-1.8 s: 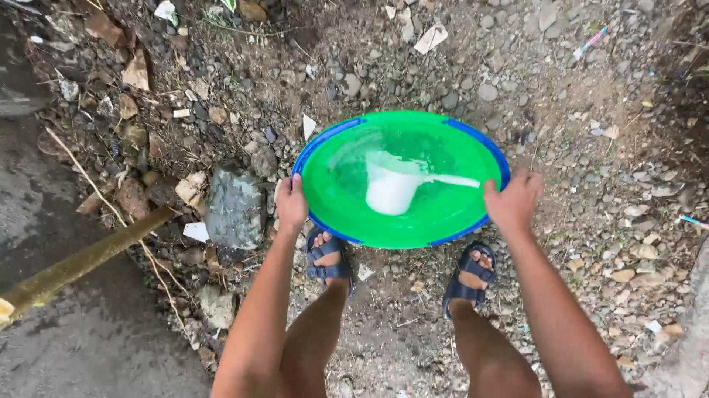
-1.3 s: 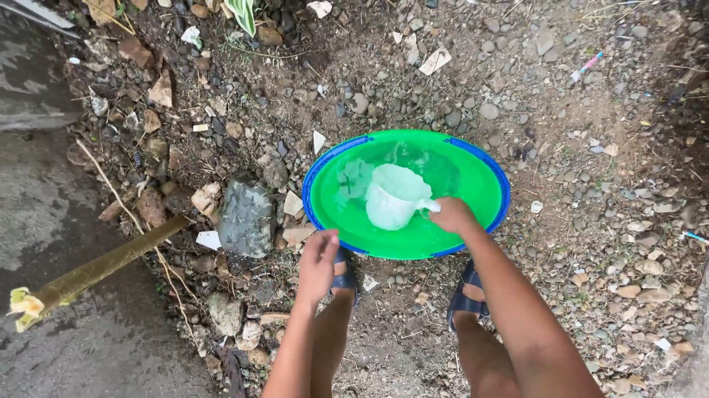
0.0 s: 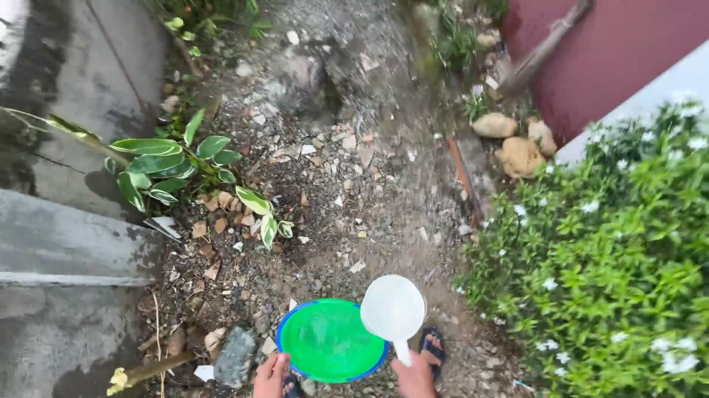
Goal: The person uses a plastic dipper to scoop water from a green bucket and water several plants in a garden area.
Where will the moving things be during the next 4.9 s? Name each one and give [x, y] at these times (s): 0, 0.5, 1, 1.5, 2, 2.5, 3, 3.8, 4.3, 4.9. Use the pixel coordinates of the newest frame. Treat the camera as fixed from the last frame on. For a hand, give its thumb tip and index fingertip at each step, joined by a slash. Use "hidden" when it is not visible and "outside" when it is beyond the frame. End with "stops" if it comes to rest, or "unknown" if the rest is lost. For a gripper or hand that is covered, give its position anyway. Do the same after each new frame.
white plastic dipper: [392, 310] [483, 210] [516, 116] [488, 25] outside outside outside outside outside outside
right hand: [397, 358]/[402, 364] [492, 269]/[494, 262] [507, 164]/[509, 164] [473, 61]/[476, 62] outside outside outside outside outside outside

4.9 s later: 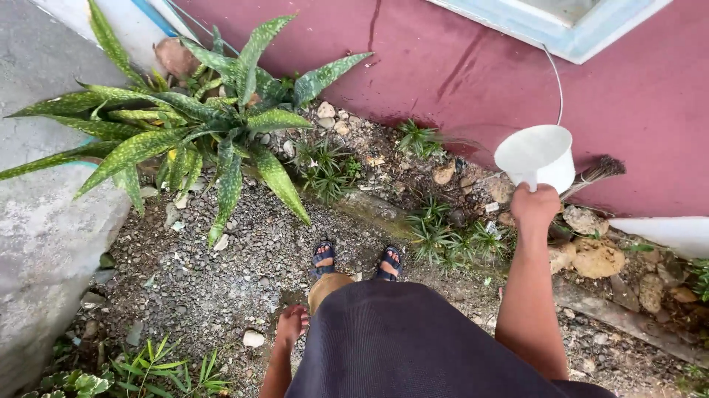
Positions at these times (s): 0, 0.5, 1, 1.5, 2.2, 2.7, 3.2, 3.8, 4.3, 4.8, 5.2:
white plastic dipper: [536, 159] [564, 138] [502, 132] [401, 142] [412, 135] [551, 353] outside outside outside outside outside
left hand: [300, 306]/[308, 307] [257, 304]/[267, 302] [237, 300]/[247, 300] [232, 299]/[242, 298] [239, 292]/[246, 293] [352, 275]/[350, 276] [524, 354]/[512, 356] outside outside outside outside
right hand: [524, 188]/[528, 191] [524, 170]/[527, 168] [484, 171]/[482, 171] [400, 192]/[399, 191] [400, 203]/[401, 197] [518, 383]/[507, 384] outside outside outside outside outside

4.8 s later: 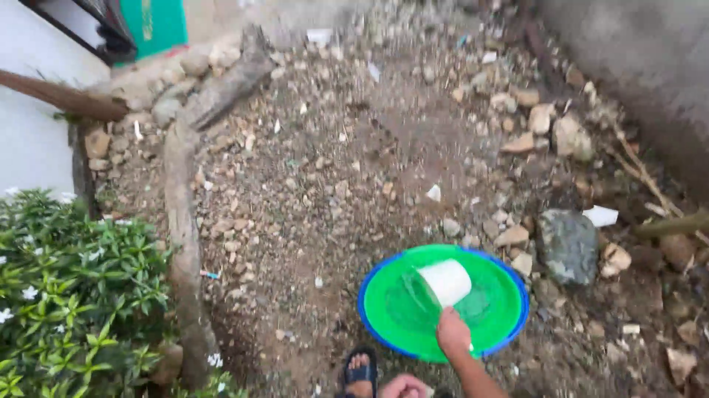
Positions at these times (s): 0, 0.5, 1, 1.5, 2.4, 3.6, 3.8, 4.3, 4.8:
white plastic dipper: [440, 285] [417, 279] [439, 336] outside hidden hidden hidden hidden hidden
right hand: [443, 327]/[446, 319] [430, 306]/[428, 316] [477, 380]/outside outside unknown

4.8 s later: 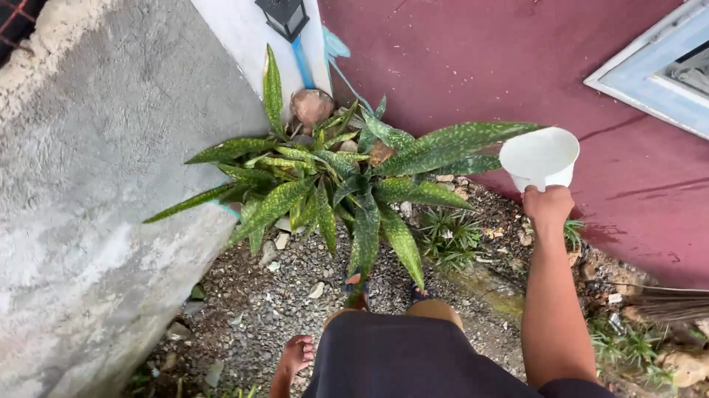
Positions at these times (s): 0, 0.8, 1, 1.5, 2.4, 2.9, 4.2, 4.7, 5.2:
white plastic dipper: [539, 159] [544, 155] [543, 151] [558, 168] [507, 162] [461, 140] [532, 150] [566, 136] [580, 118]
left hand: [302, 343]/[313, 338] [305, 336]/[315, 330] [310, 334]/[319, 329] [330, 341]/[339, 336] [320, 330]/[327, 326] [296, 339]/[303, 329] [307, 323]/[311, 317] [314, 323]/[317, 318] [316, 322]/[322, 319]
right hand: [529, 191]/[543, 197] [531, 187]/[533, 195] [532, 182]/[536, 189] [552, 199]/[544, 208] [512, 205]/[517, 212] [465, 181]/[475, 179] [526, 191]/[537, 191] [544, 186]/[547, 184] [549, 174]/[552, 173]

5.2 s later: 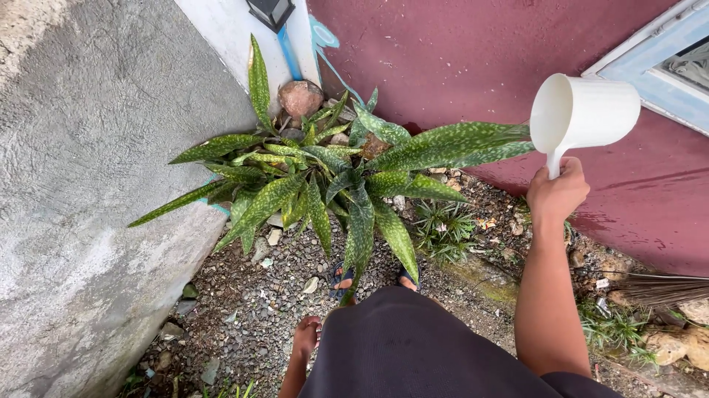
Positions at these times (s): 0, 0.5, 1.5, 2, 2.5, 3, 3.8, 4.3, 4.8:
white plastic dipper: [583, 114] [583, 197] outside outside outside outside outside outside outside
left hand: [315, 321]/[321, 318] [290, 313]/[296, 314] [508, 382]/[509, 384] outside outside outside unknown
right hand: [550, 170]/[554, 169] [529, 239]/[537, 243] outside outside outside outside outside outside outside

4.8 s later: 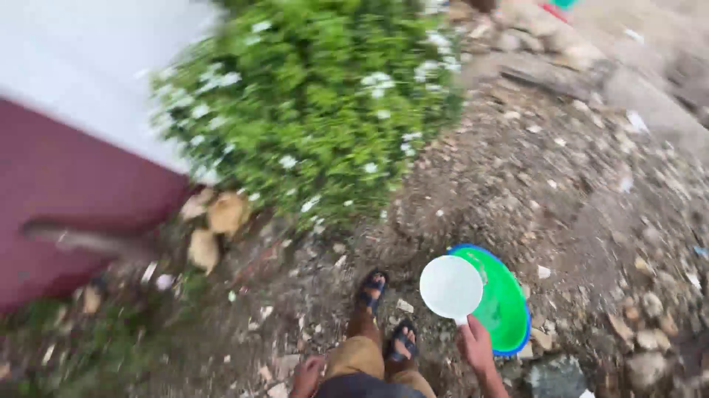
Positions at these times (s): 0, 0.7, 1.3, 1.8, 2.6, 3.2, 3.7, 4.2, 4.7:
white plastic dipper: [451, 287] [136, 362] outside outside outside outside outside outside outside
left hand: [325, 370]/[329, 371] outside outside outside outside outside outside outside outside
right hand: [462, 331]/[461, 339] [185, 370]/[185, 374] outside outside outside outside outside outside outside

